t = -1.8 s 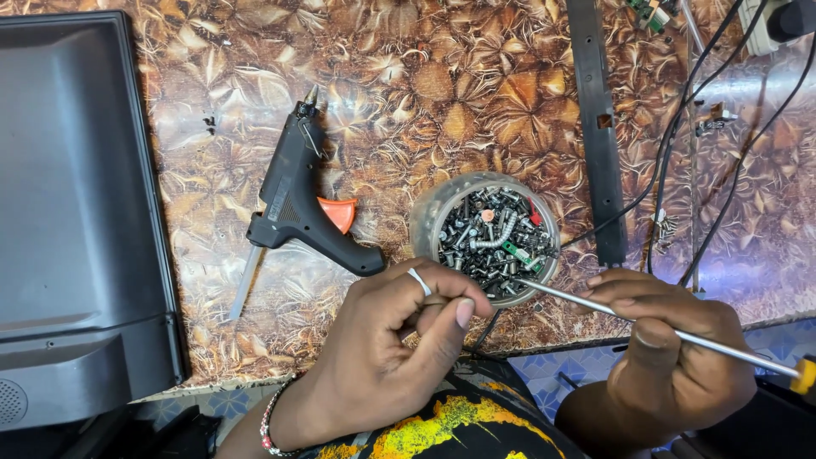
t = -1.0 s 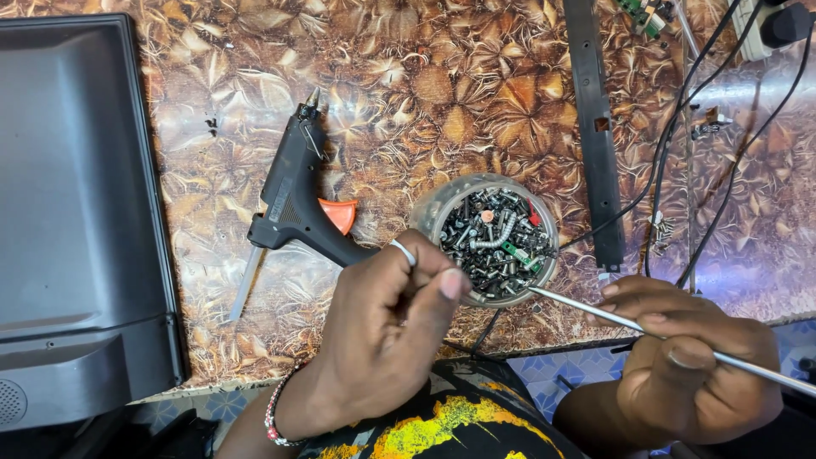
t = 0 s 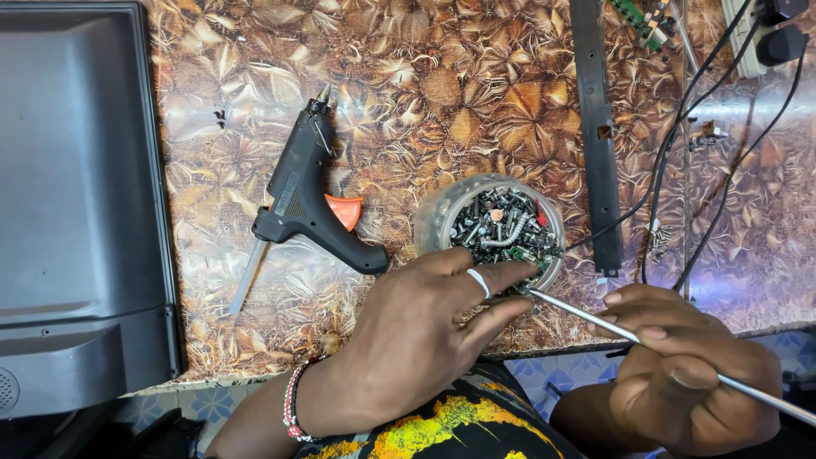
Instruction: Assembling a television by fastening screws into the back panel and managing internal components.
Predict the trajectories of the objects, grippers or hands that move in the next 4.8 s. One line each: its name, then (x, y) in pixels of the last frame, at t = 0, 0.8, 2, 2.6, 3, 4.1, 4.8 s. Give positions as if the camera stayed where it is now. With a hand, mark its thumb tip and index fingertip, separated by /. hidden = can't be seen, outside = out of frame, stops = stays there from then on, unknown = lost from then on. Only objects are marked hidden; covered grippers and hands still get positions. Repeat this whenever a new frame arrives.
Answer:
black and yellow screwdriver: (727, 380) (713, 373) outside outside outside outside outside
left hand: (526, 312)/(530, 266) (385, 287)/(396, 315) outside outside outside outside outside
right hand: (693, 358)/(661, 332) (761, 397)/(711, 361) outside outside outside outside outside

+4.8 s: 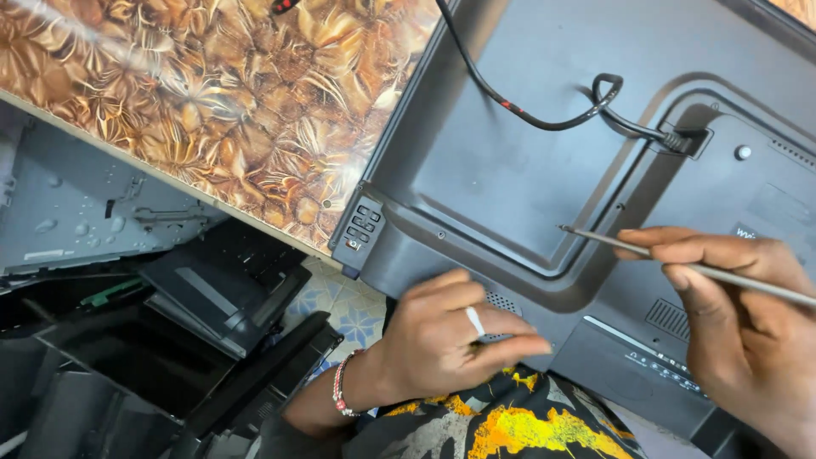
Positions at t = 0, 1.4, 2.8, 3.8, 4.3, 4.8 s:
black and yellow screwdriver: (739, 280) (541, 269) (578, 264) (530, 270) (504, 297) (385, 333)
small dark screw: (562, 227) hidden hidden (419, 246) (419, 246) hidden
left hand: (548, 345)/(532, 330) (477, 307)/(474, 295) (450, 315)/(408, 298) (244, 257)/(256, 195) (240, 270)/(282, 247) (265, 281)/(293, 273)
right hand: (685, 262)/(659, 250) (499, 289)/(502, 259) (619, 354)/(699, 209) (548, 300)/(549, 226) (425, 291)/(418, 265) (328, 323)/(332, 297)

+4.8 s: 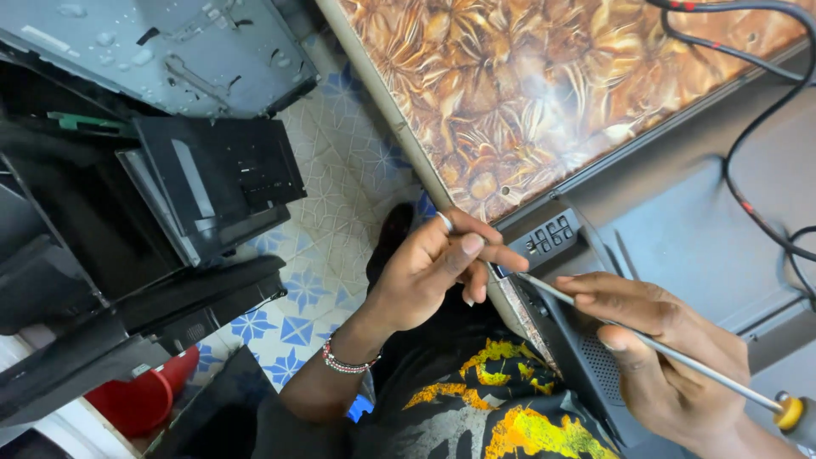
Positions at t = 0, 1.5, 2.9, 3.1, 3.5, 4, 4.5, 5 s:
black and yellow screwdriver: (733, 385) (663, 267) (661, 259) (652, 261) (649, 296) (638, 271) (675, 343) (722, 360)
small dark screw: (518, 273) (492, 221) hidden hidden hidden hidden hidden hidden
left hand: (474, 241)/(487, 246) (515, 266)/(483, 226) (575, 315)/(595, 295) (561, 311)/(583, 295) (558, 318)/(492, 311) (560, 301)/(575, 290) (534, 273)/(536, 245) (418, 251)/(430, 200)
right hand: (609, 333)/(588, 303) (545, 245)/(529, 234) (754, 276)/outside (717, 341)/(782, 236) (749, 370)/(716, 236) (715, 328)/(706, 250) (609, 374)/(776, 349) (628, 400)/(773, 336)

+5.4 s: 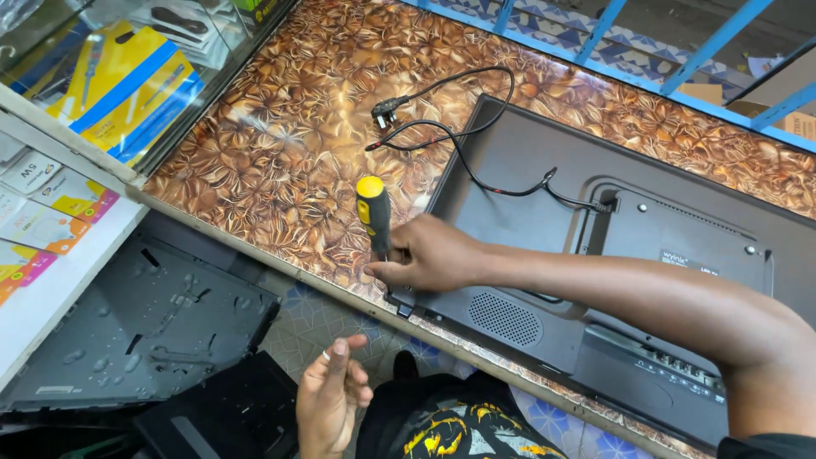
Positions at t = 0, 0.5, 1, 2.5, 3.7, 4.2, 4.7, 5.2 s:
black and yellow screwdriver: (377, 229) (756, 298) outside outside outside outside outside outside
left hand: (342, 344)/(364, 340) (444, 346)/(441, 346) (673, 378)/(673, 410) outside outside outside outside outside
right hand: (370, 272)/(412, 268) (623, 294)/(583, 298) outside outside outside outside outside outside

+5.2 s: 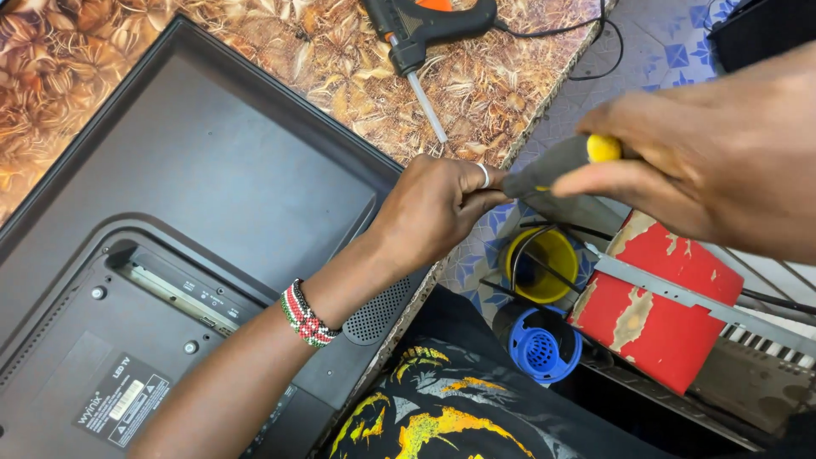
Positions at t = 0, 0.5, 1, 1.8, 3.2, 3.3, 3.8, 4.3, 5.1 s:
black and yellow screwdriver: (542, 176) (518, 171) (517, 174) (526, 165) (610, 60) (614, 88) (727, 15) outside (574, 53)
left hand: (512, 202)/(520, 187) (495, 201)/(473, 215) (483, 203)/(474, 220) (462, 261)/(432, 186) (444, 270)/(390, 212) (448, 268)/(399, 198) (469, 218)/(402, 180) (314, 45)/(317, 34) (400, 71)/(399, 63)
right hand: (560, 196)/(589, 125) (519, 159)/(602, 135) (513, 170)/(624, 151) (532, 196)/(577, 107) (512, 107)/(495, 130) (511, 114)/(493, 129) (606, 21)/(571, 40) outside (544, 59)/(518, 87)

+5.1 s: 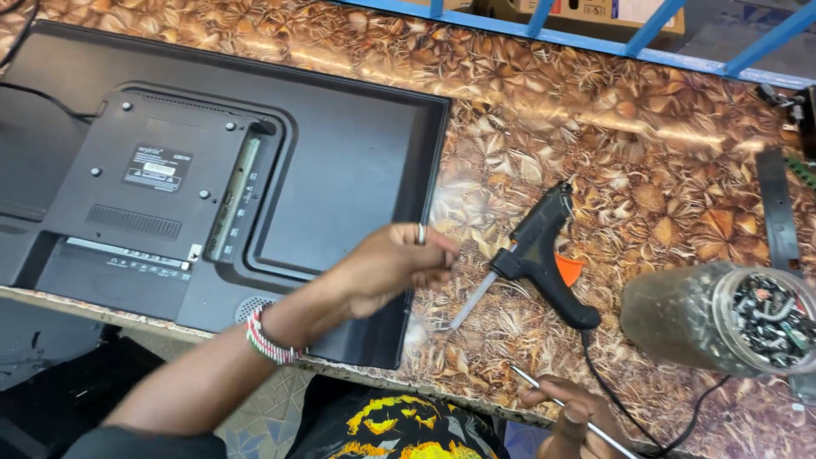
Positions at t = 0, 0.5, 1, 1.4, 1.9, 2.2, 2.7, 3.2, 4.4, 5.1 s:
black and yellow screwdriver: (593, 428) (592, 428) (598, 431) (579, 423) (544, 407) (580, 402) (561, 413) (512, 369) (399, 292) (394, 311)
small black screw: hidden (440, 302) (458, 315) (445, 319) (434, 313) (450, 313) (435, 333) (396, 324) (313, 304) hidden
left hand: (447, 258)/(453, 254) (431, 303)/(450, 289) (452, 310)/(470, 299) (450, 301)/(471, 297) (444, 292)/(466, 284) (440, 300)/(466, 298) (431, 342)/(447, 328) (366, 393)/(380, 407) (275, 327)/(253, 282) (304, 322)/(328, 300)
right hand: (568, 396)/(538, 383) (519, 381)/(499, 362) (503, 351)/(486, 338) (480, 351)/(468, 337) (457, 342)/(450, 330) (510, 356)/(497, 341) (490, 374)/(476, 363) (439, 344)/(438, 347) (317, 307)/(344, 309) (475, 340)/(403, 292)

